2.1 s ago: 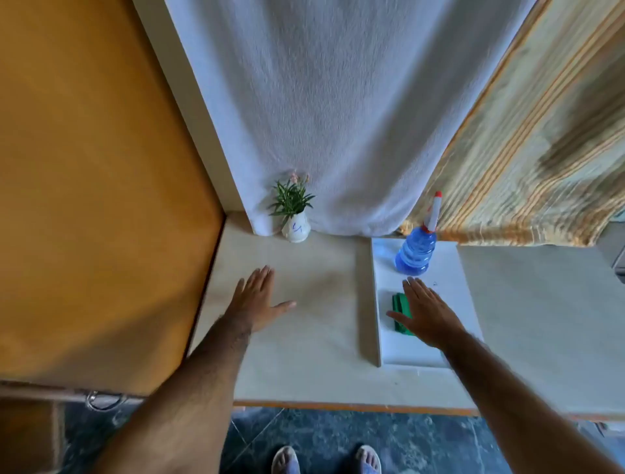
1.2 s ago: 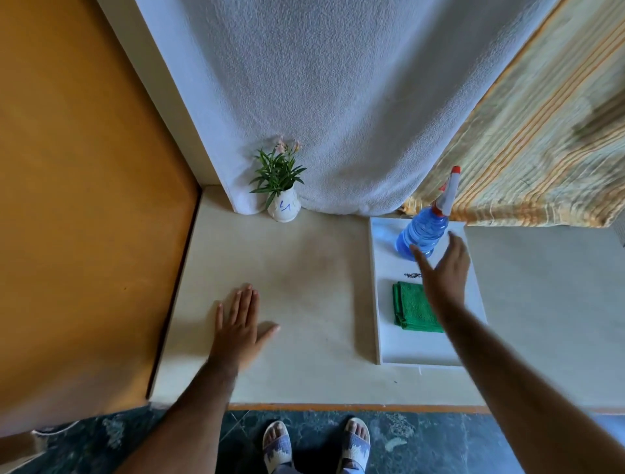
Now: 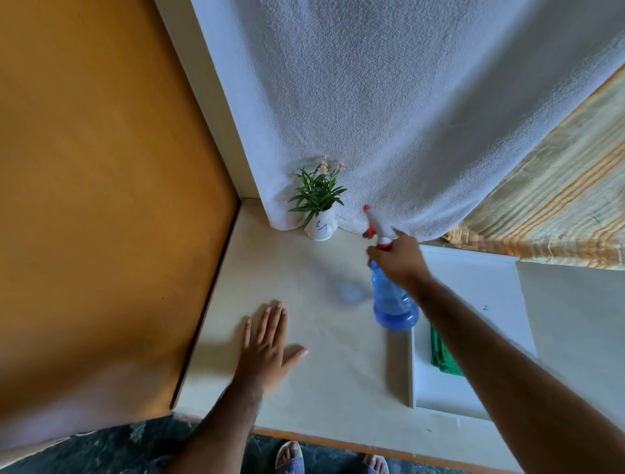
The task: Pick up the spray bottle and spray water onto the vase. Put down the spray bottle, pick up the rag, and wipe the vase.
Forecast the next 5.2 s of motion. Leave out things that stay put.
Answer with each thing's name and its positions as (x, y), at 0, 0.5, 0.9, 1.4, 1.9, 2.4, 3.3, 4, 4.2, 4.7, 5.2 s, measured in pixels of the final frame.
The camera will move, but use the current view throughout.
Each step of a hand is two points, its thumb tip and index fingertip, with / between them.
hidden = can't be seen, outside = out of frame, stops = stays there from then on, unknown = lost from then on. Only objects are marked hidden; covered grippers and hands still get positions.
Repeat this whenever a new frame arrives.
blue spray bottle: (390, 281) (362, 291) (363, 292) (370, 278) (462, 241) (461, 259) stops
folded green rag: (445, 356) (445, 356) (445, 356) (445, 356) (445, 356) (445, 356) (464, 350) (433, 327) (363, 292) (307, 237) (305, 241)
right hand: (370, 250)/(367, 240) (336, 256)/(341, 260) (331, 257)/(340, 260) (360, 247)/(358, 238) (470, 204)/(480, 190) (463, 223)/(475, 229) (458, 376)/(464, 333) (457, 347)/(428, 307) (383, 307)/(353, 278) (318, 248)/(302, 236) (320, 249)/(300, 245)

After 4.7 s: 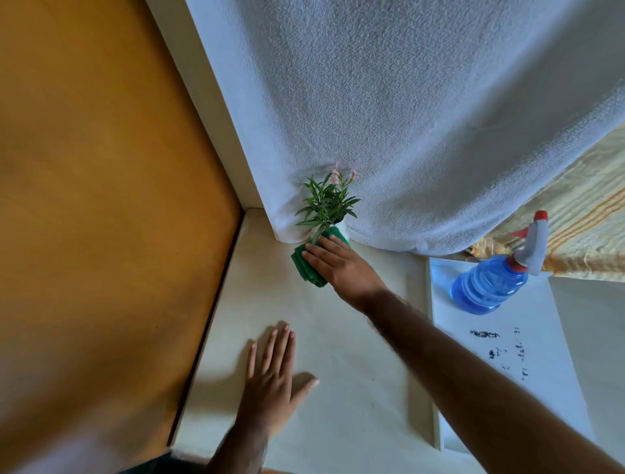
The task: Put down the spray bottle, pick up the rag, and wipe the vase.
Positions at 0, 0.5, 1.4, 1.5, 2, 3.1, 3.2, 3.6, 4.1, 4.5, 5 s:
folded green rag: (318, 257) (316, 261) (330, 264) (330, 255) (332, 254) (325, 260) (319, 256) (324, 274) (323, 271) (336, 275) (474, 354)
right hand: (329, 265)/(311, 252) (331, 267)/(309, 262) (351, 273)/(323, 262) (349, 265)/(322, 252) (348, 263)/(325, 249) (344, 266)/(318, 254) (340, 262)/(312, 252) (348, 280)/(319, 267) (345, 280)/(317, 270) (359, 283)/(330, 265) (501, 386)/(477, 344)

